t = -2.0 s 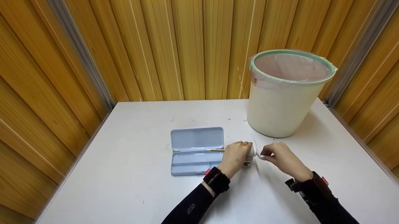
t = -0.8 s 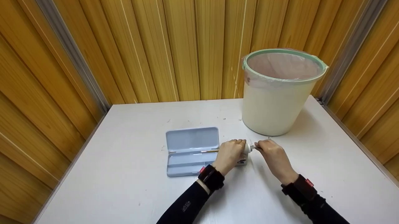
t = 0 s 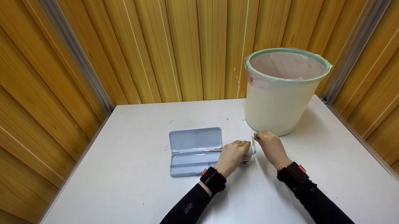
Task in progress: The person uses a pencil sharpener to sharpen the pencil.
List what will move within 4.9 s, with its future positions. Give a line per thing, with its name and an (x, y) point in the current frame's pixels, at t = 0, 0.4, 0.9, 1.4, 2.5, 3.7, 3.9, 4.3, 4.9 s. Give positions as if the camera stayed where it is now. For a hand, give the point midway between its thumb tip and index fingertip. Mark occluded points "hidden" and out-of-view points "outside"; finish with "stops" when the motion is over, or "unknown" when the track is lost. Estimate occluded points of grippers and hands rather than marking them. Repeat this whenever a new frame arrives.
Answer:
right hand: (258, 140) (256, 142) (256, 144) (257, 151) (258, 164) (261, 163) (261, 161) (262, 155) (262, 148)

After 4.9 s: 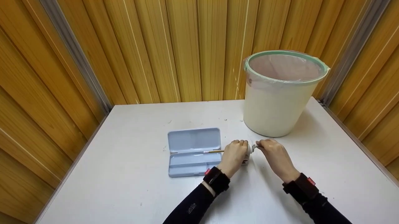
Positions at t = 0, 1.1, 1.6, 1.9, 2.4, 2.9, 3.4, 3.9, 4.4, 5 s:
right hand: (260, 149) (255, 140) (253, 145) (256, 152) (256, 161) (258, 168) (259, 163) (260, 155) (258, 147) (254, 141)

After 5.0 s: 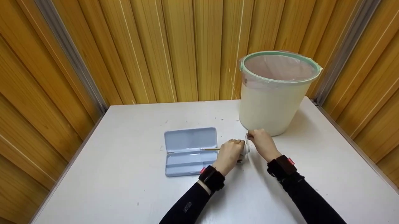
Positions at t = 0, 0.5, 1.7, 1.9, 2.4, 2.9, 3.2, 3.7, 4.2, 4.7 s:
right hand: (251, 140) (250, 145) (253, 162) (253, 164) (253, 165) (255, 162) (256, 156) (255, 150) (256, 146) (254, 142)

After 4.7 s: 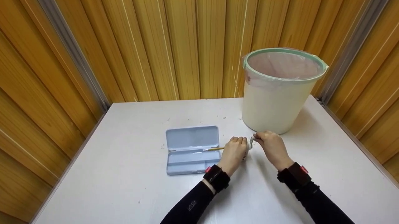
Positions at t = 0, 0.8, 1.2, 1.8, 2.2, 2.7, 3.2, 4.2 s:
right hand: (257, 141) (255, 136) (252, 138) (251, 140) (251, 144) (255, 152) (254, 159) (258, 163)

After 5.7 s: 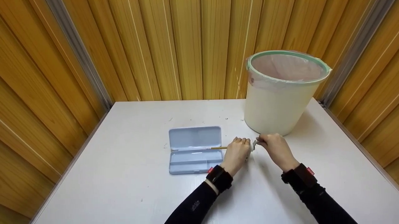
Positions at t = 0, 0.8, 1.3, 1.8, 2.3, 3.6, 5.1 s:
right hand: (260, 145) (257, 139) (254, 143) (258, 154) (259, 162) (260, 162) (261, 153)

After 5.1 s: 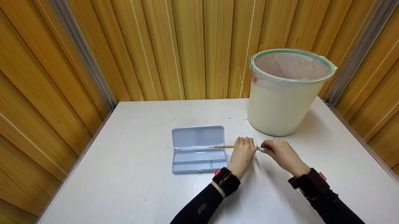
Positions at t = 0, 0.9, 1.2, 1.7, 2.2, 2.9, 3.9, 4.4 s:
right hand: (265, 153) (264, 143) (264, 140) (263, 139) (260, 137) (257, 141) (262, 156) (263, 162)

